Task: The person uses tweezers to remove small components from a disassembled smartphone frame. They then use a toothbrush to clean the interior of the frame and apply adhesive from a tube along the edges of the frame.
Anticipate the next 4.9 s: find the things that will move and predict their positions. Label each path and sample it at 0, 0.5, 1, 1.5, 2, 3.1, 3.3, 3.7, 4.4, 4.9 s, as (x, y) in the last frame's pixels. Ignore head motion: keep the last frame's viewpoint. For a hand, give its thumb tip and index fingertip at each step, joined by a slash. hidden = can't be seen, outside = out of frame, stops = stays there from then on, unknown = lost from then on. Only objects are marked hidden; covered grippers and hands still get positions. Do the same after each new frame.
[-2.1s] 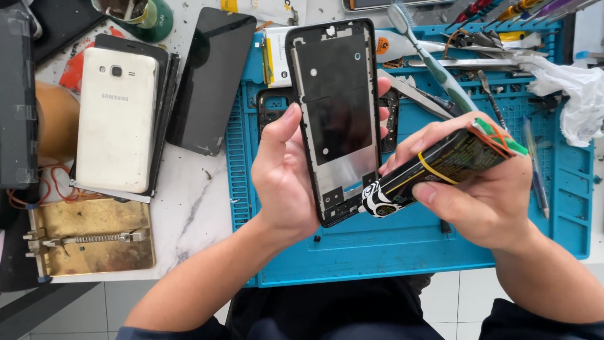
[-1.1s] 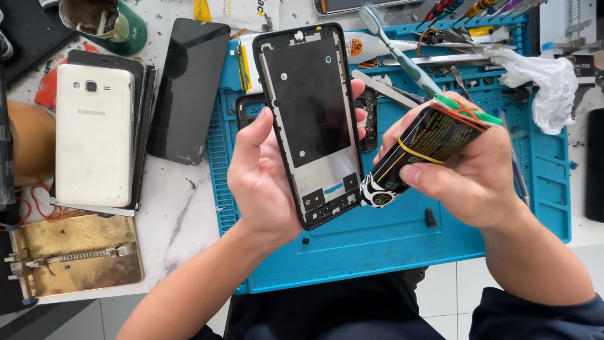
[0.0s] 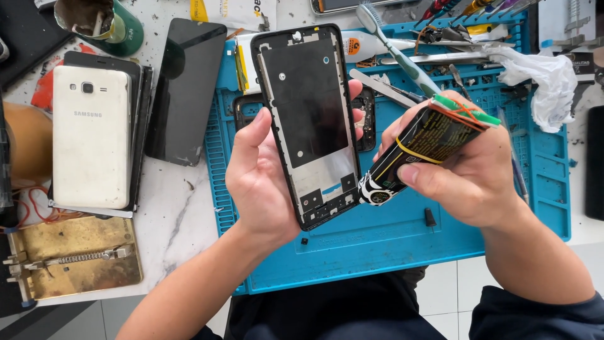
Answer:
black smartphone frame: (309, 126) (311, 128) (323, 130) (335, 153) (333, 151) (332, 150) (332, 149) (332, 150) stops
black adhesive tube: (421, 151) (418, 170) (454, 134) (427, 162) (408, 171) (407, 165) (409, 164) (415, 162) (421, 138) (423, 129)
left hand: (267, 110)/(339, 79) (270, 108)/(341, 84) (285, 97)/(354, 94) (307, 97)/(373, 126) (306, 96)/(380, 142) (307, 93)/(375, 137) (306, 94)/(371, 134) (307, 96)/(369, 125) (311, 96)/(375, 117) (321, 99)/(383, 110)
right hand: (400, 167)/(401, 136) (389, 189)/(393, 155) (429, 163)/(435, 118) (422, 186)/(401, 148) (405, 198)/(388, 160) (399, 188)/(389, 156) (401, 186)/(392, 152) (405, 186)/(405, 135) (408, 161)/(402, 126) (409, 152)/(405, 117)

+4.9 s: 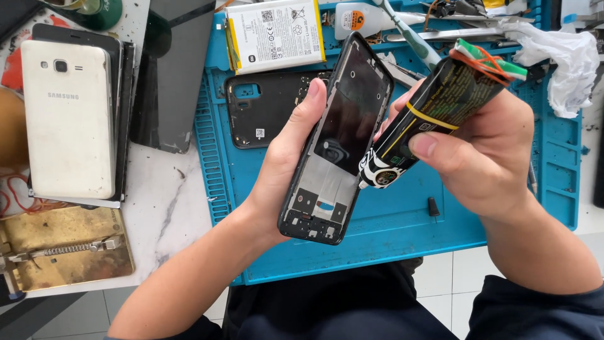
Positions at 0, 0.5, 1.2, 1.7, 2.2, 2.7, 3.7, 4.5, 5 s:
black smartphone frame: (338, 142) (339, 147) (341, 149) stops
black adhesive tube: (434, 115) (441, 104) (463, 81) (477, 67) (487, 58) (502, 46) (500, 46) (509, 42) (510, 39)
left hand: (322, 81)/(392, 94) (325, 81)/(396, 86) (324, 83)/(387, 112) (326, 83)/(391, 106) stops
right hand: (417, 141)/(415, 102) (426, 126)/(422, 88) (446, 106)/(447, 69) (459, 91)/(467, 52) (466, 75)/(476, 45) (480, 66)/(488, 36) (479, 65)/(483, 36) (483, 53)/(500, 37) (483, 50)/(503, 35)

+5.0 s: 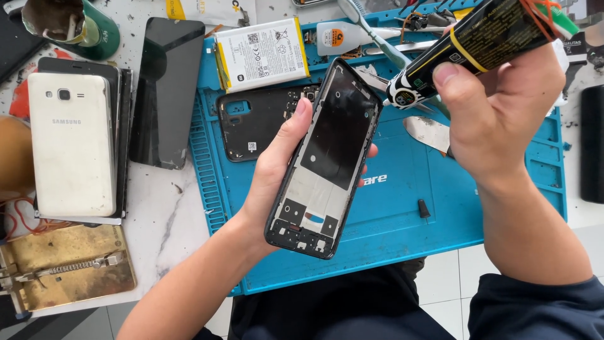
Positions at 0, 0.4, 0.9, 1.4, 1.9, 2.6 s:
black smartphone frame: (325, 160) (324, 161) (328, 163) (340, 150) (342, 130) (360, 219)
black adhesive tube: (469, 50) (466, 50) (463, 50) (514, 7) outside outside
left hand: (306, 99)/(367, 117) (305, 100)/(366, 116) (312, 102)/(369, 117) (304, 105)/(367, 120) (285, 100)/(333, 88) (393, 206)/(359, 162)
right hand: (446, 61)/(463, 47) (443, 62)/(458, 41) (441, 64)/(456, 42) (554, 1)/outside outside outside

